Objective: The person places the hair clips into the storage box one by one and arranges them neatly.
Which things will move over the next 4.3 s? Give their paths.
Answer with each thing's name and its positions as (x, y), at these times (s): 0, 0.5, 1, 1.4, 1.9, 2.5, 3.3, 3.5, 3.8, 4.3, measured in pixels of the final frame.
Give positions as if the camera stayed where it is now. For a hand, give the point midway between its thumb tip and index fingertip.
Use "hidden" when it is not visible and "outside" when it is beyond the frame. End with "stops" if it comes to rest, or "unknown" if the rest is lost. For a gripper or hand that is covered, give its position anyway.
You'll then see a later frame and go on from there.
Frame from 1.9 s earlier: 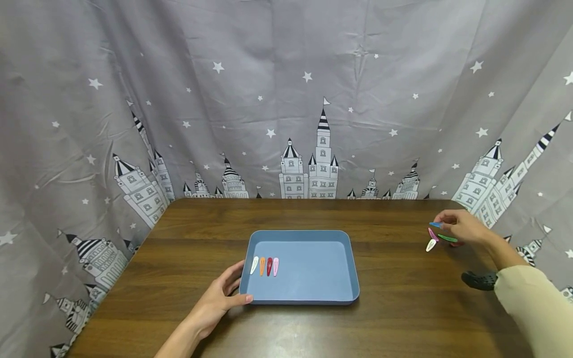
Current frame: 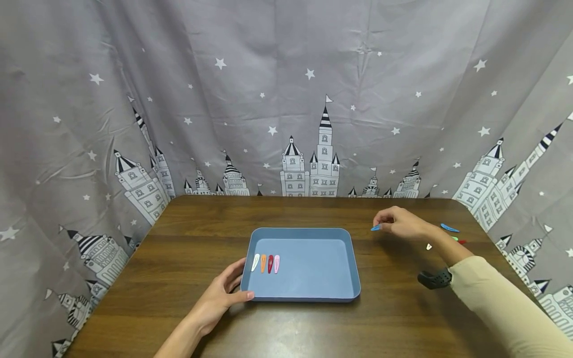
light blue hair clip: (377, 228) (366, 231) (351, 231) (340, 234) (323, 239) (303, 252) (287, 260) (285, 263) stops
right hand: (366, 228) (354, 230) (341, 230) (329, 232) (312, 236) (293, 249) (275, 257) stops

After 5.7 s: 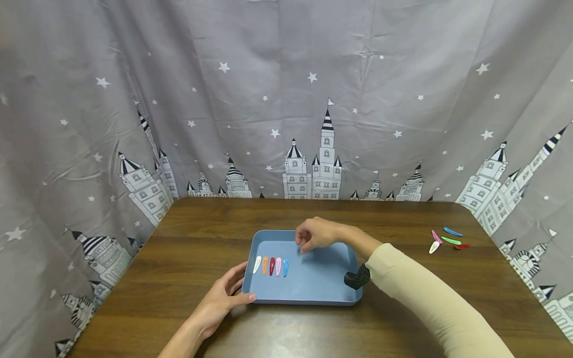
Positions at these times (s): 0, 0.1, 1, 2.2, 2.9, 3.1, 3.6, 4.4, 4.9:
right hand: (291, 249) (293, 247) (322, 239) (352, 234) (371, 231) (379, 230) (397, 229) (418, 238) (423, 244)

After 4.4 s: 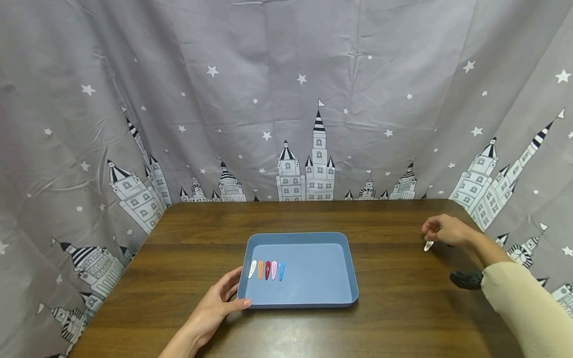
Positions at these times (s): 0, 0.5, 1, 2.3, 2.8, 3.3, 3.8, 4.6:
white hair clip: (428, 245) (428, 244) (429, 244) (415, 233) (402, 234) (390, 234) (373, 233) (349, 237)
right hand: (412, 237) (418, 242) (418, 243) (407, 233) (394, 231) (380, 231) (366, 231) (341, 233)

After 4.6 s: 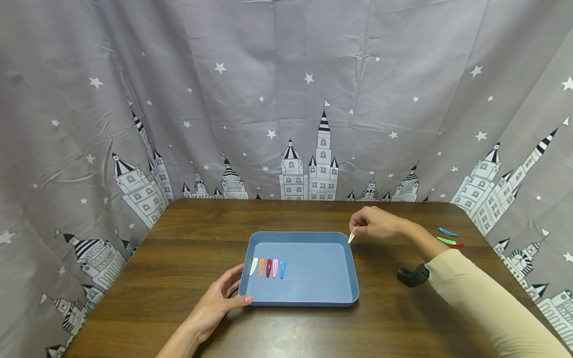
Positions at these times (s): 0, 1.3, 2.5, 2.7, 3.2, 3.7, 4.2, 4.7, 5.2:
white hair clip: (352, 237) (308, 252) (289, 267) stops
right hand: (344, 233) (299, 247) (279, 263) (278, 264) (278, 264) (284, 260) (297, 252) (308, 246) (319, 242)

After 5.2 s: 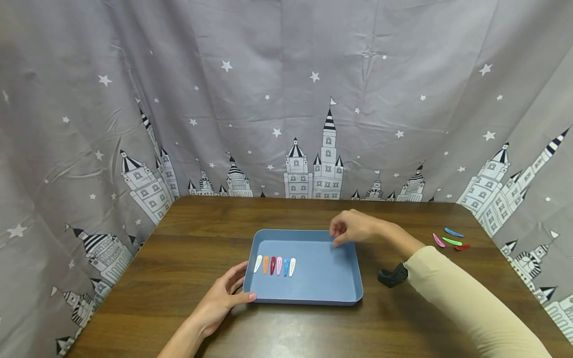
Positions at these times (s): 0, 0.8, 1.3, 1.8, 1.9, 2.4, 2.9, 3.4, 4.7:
right hand: (324, 241) (350, 236) (367, 229) (385, 227) (392, 227) (410, 228) (429, 237) (443, 243) (446, 249)

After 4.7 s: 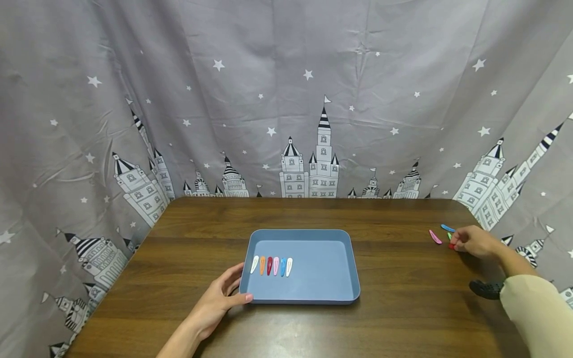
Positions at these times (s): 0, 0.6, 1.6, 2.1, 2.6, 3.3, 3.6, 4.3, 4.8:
red hair clip: (454, 246) (447, 239) (415, 234) (403, 234) (393, 234) (375, 235) (369, 236) (350, 237) (328, 238)
right hand: (442, 246) (434, 238) (399, 233) (389, 232) (379, 233) (363, 233) (356, 233) (337, 233) (318, 235)

